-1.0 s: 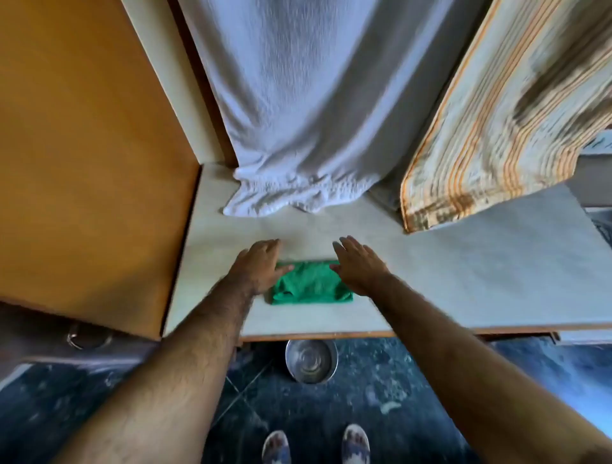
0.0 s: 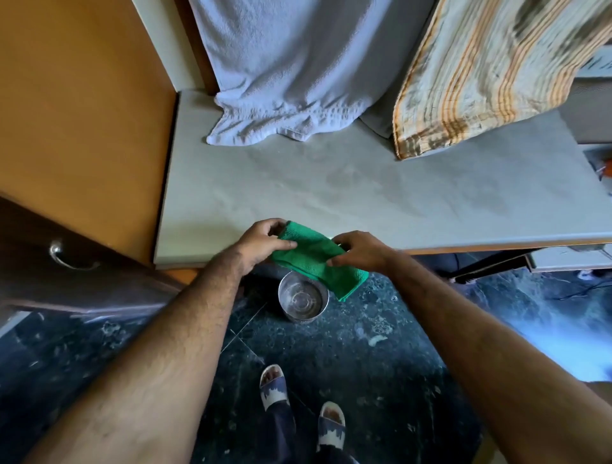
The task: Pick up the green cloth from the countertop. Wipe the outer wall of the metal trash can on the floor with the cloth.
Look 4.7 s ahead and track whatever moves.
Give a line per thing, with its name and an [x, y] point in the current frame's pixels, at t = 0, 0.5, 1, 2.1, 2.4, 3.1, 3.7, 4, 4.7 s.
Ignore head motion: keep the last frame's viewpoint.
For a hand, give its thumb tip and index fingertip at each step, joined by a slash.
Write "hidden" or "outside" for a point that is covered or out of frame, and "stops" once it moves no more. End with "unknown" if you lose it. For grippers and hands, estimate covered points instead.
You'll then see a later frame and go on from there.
green cloth: [318, 258] [298, 334] [268, 341] [294, 292] [293, 286] [272, 316] [288, 300] [275, 310] [298, 306]
perforated metal trash can: [303, 297] [303, 297] [303, 297] [303, 312] [307, 312] [295, 323] [292, 313] [294, 320] [303, 331]
left hand: [294, 248]/[290, 230] [286, 312]/[272, 309] [264, 323]/[273, 323] [291, 287]/[290, 280] [287, 281]/[293, 283] [269, 307]/[270, 313] [290, 303]/[282, 292] [273, 302]/[274, 307] [300, 301]/[300, 301]
right hand: [330, 264]/[327, 251] [305, 335]/[299, 318] [267, 343]/[263, 327] [298, 316]/[304, 311] [305, 317]/[309, 310] [302, 325]/[298, 312] [307, 323]/[303, 317] [312, 331]/[307, 325] [311, 320]/[310, 313]

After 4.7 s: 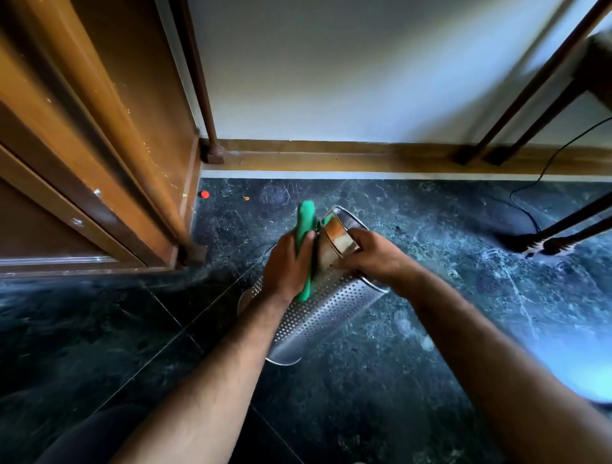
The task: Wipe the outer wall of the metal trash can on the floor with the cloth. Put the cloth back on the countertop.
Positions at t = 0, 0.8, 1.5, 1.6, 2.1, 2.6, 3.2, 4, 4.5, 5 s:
green cloth: [305, 245] [308, 269] [286, 274] [276, 282] [313, 223] [286, 239] [263, 269] [244, 246] [255, 235] [298, 145]
perforated metal trash can: [318, 292] [331, 304] [326, 285] [325, 287] [296, 269] [302, 284] [298, 293] [319, 238] [324, 222] [324, 222]
left hand: [310, 233]/[308, 241] [311, 253]/[313, 271] [289, 266]/[278, 270] [278, 270]/[268, 281] [318, 228]/[306, 221] [292, 215]/[291, 241] [272, 238]/[271, 262] [234, 226]/[236, 228] [243, 215]/[251, 221] [277, 92]/[243, 124]
right hand: [337, 266]/[334, 252] [337, 256]/[342, 250] [347, 243]/[351, 243] [352, 234]/[354, 241] [333, 250]/[339, 257] [327, 270]/[326, 260] [318, 265]/[316, 252] [307, 260]/[299, 244] [272, 234]/[284, 228] [338, 138]/[303, 125]

